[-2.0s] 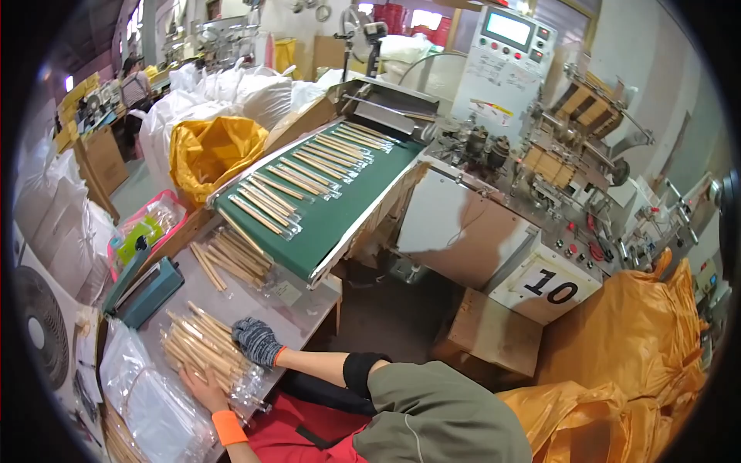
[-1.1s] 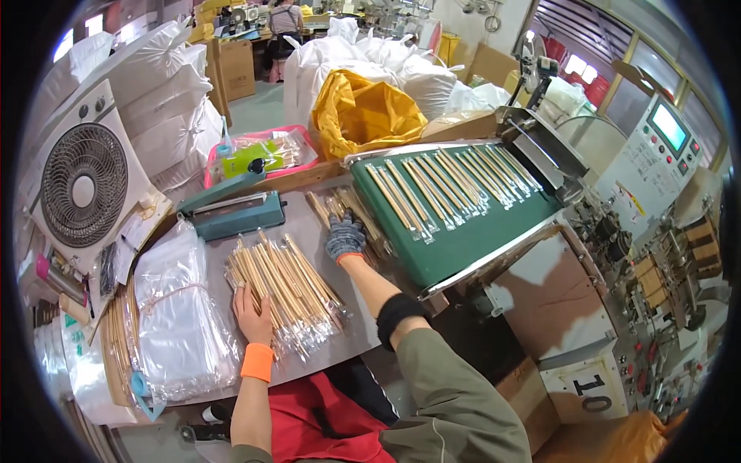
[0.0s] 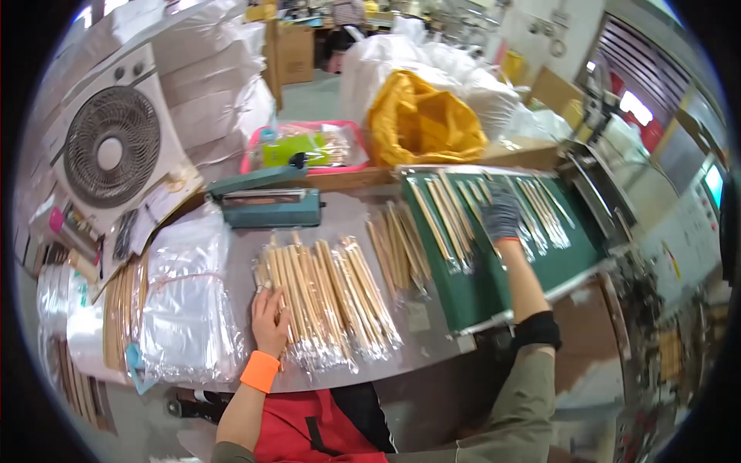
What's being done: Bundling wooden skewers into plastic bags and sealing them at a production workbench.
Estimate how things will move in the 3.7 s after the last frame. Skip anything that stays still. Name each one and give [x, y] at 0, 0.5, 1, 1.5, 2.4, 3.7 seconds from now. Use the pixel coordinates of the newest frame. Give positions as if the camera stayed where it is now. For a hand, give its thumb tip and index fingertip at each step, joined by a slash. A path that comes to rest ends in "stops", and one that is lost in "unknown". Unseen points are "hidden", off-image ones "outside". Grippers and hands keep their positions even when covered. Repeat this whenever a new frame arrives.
bundle of wrapped wooden skewers: [322, 301] [322, 301] [322, 301] [310, 307] [314, 441] [302, 449]
left hand: [284, 311]/[280, 291] [280, 318]/[274, 298] [292, 307]/[280, 286] [266, 291]/[272, 284] [319, 413]/[295, 384] [285, 442]/[288, 442]
right hand: [483, 201]/[490, 184] [532, 200]/[546, 200] [423, 243]/[427, 226] [322, 266]/[338, 248] [294, 414]/[277, 378] [299, 417]/[307, 383]

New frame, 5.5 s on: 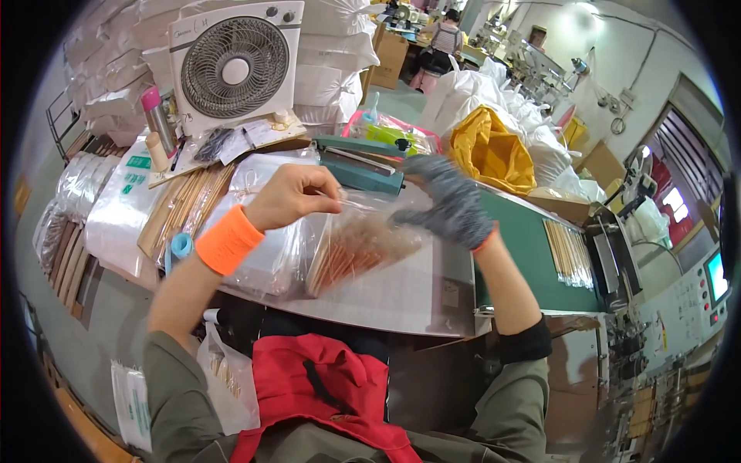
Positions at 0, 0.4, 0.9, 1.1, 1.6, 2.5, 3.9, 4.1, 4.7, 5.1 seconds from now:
bundle of wrapped wooden skewers: [353, 249] [339, 240] [342, 222] [339, 224] [355, 204] [213, 335] hidden hidden hidden hidden
clear plastic bag: [359, 237] [347, 219] [345, 214] [341, 216] [356, 201] [213, 308] hidden hidden hidden hidden
large filled translucent sack: [227, 376] [227, 376] [227, 376] [227, 376] [229, 396] [243, 422] [222, 398] [224, 393] [204, 388] [177, 429]
left hand: [340, 207]/[337, 205] [359, 210]/[358, 202] [353, 174]/[353, 184] [336, 194]/[330, 179] [237, 446]/[222, 436] [204, 449]/[187, 433] outside [222, 425]/[199, 428] [199, 457]/[191, 455] outside
right hand: [404, 209]/[415, 196] [378, 168]/[375, 164] [394, 146]/[398, 135] [397, 167]/[397, 158] [394, 159]/[408, 148] [216, 380]/[199, 371] [212, 303]/[214, 302] [212, 345]/[201, 337] [182, 326]/[181, 322] [141, 373]/[137, 369]

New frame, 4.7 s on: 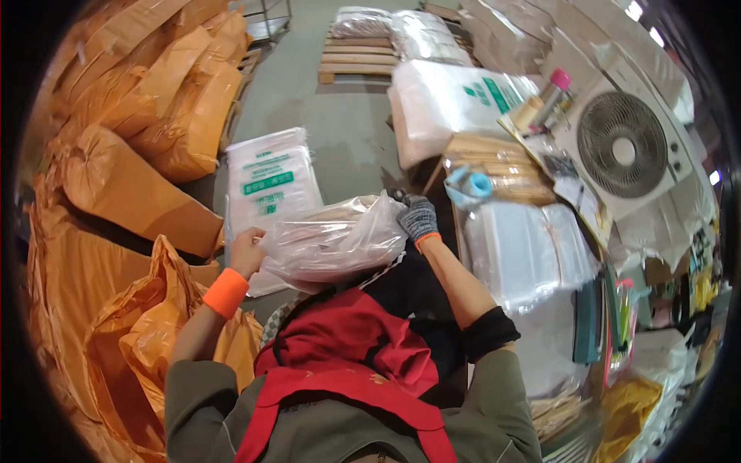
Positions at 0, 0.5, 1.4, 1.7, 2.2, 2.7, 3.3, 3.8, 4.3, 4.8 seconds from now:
large filled translucent sack: [333, 241] [268, 213] [278, 211] [276, 203] [291, 212] [282, 201] [271, 216] [269, 218] [267, 212] [260, 222]
black and orange handheld bag stitcher: [398, 197] [398, 197] [398, 197] [398, 197] [391, 221] [379, 197] [342, 123] [326, 128] [320, 136] [293, 149]
left hand: [259, 250]/[257, 241] [207, 249]/[201, 237] [235, 254]/[232, 251] [241, 231]/[238, 213] [238, 235]/[240, 219] [259, 222]/[264, 192] [318, 165]/[320, 160] [323, 172]/[324, 161] [284, 195]/[284, 188] [280, 193]/[279, 194]
right hand: [396, 209]/[398, 206] [321, 174]/[322, 168] [334, 176]/[332, 174] [334, 172]/[327, 168] [388, 228]/[391, 230] [377, 206]/[380, 204] [339, 127]/[344, 127] [325, 126]/[328, 126] [317, 134]/[320, 131] [291, 148]/[294, 142]

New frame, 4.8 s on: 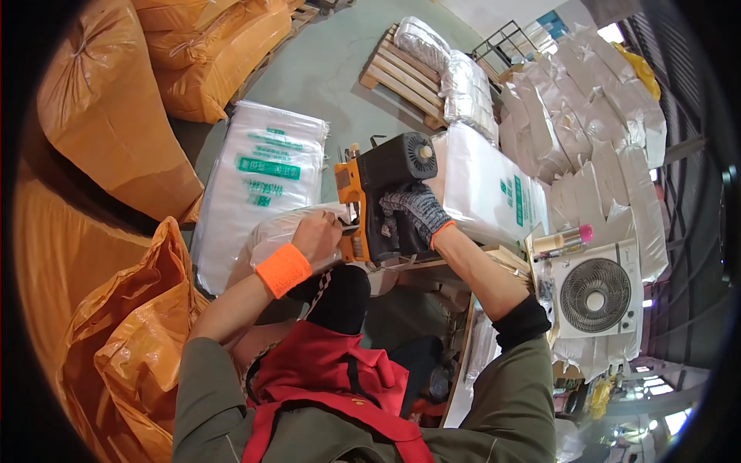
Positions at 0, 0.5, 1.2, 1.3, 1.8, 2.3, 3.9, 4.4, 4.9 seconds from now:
large filled translucent sack: [281, 240] [280, 244] [256, 263] [248, 265] [307, 246] [307, 253] [420, 42] [408, 74] [408, 77]
black and orange handheld bag stitcher: [382, 199] [355, 200] [295, 212] [284, 220] [332, 180] [397, 257] hidden hidden hidden
left hand: [334, 231]/[330, 230] [284, 250]/[282, 247] [237, 255]/[236, 245] [227, 256]/[229, 248] [272, 258]/[278, 256] [230, 263]/[233, 282] [458, 43]/[455, 42] [373, 57]/[370, 55] [374, 69]/[372, 72]
right hand: [383, 200]/[386, 191] [358, 201]/[360, 186] [298, 211]/[301, 207] [289, 216]/[291, 212] [325, 192]/[327, 188] [389, 254]/[391, 246] [429, 78]/[420, 75] [433, 109]/[428, 109] [438, 118]/[436, 117]

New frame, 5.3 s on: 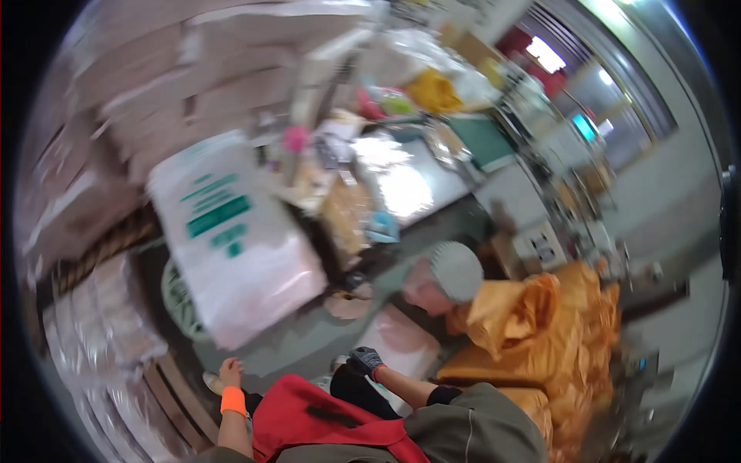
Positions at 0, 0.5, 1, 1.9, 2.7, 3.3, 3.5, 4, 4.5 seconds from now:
bundle of wrapped wooden skewers: [447, 142] [447, 142] [447, 142] [442, 148] [460, 204] [470, 220] [467, 219] [469, 218] [459, 227]
clear plastic bag: hidden hidden hidden hidden hidden hidden hidden [411, 184] [437, 199]
left hand: [235, 361]/[237, 358] [403, 266]/[403, 265] [427, 190]/[427, 191] [441, 146]/[433, 147] [461, 215]/[438, 208] [463, 211]/[446, 208] [448, 212]/[443, 211] [431, 196]/[427, 199] [453, 213]/[457, 212]
right hand: [350, 349]/[349, 355] [441, 305]/[436, 309] [464, 185]/[470, 183] [440, 147]/[445, 142] [457, 212]/[452, 201] [454, 206]/[442, 201] [452, 204]/[445, 204] [457, 202]/[450, 203] [441, 217]/[433, 206]

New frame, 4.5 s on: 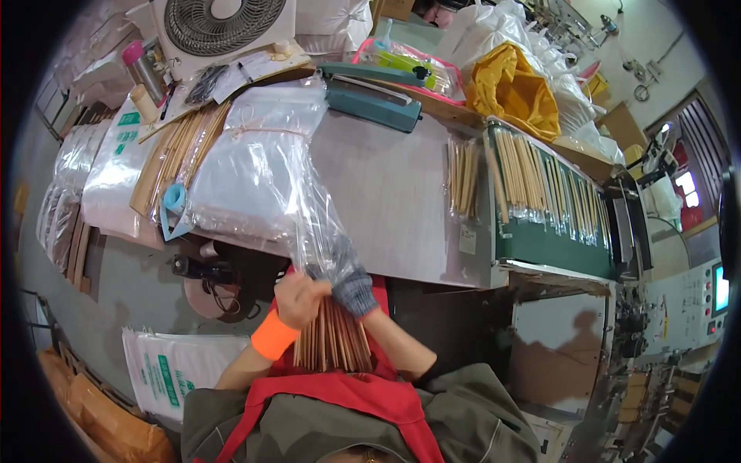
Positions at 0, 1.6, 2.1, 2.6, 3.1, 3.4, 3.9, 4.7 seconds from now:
teal heat sealer: [373, 100] [373, 100] [373, 100] [360, 92] [382, 84] [375, 94] stops
bundle of wrapped wooden skewers: [330, 326] [373, 216] [356, 205] [345, 152] [220, 150] [222, 231] [242, 317] [140, 419]
clear plastic bag: [321, 237] [382, 194] [356, 193] [348, 143] [220, 147] [222, 227] [241, 314] [136, 415]
white sack with green print: [179, 370] [179, 370] [179, 370] [179, 370] [179, 370] [179, 370] [196, 372] [173, 386]
small crumpled white tissue: hidden hidden hidden hidden [222, 356] [164, 364] hidden hidden
left hand: [320, 287]/[325, 290] [321, 138]/[320, 130] [362, 194]/[360, 160] [355, 113]/[357, 119] [247, 359]/[228, 365] [167, 371]/[160, 364] [261, 393]/[259, 394] [208, 364]/[209, 363]
right hand: [317, 280]/[327, 251] [478, 180]/[479, 154] [373, 143]/[375, 135] [404, 81]/[403, 72] [429, 90]/[434, 82] [377, 133]/[381, 132] [389, 201]/[384, 200] [270, 365]/[257, 354]

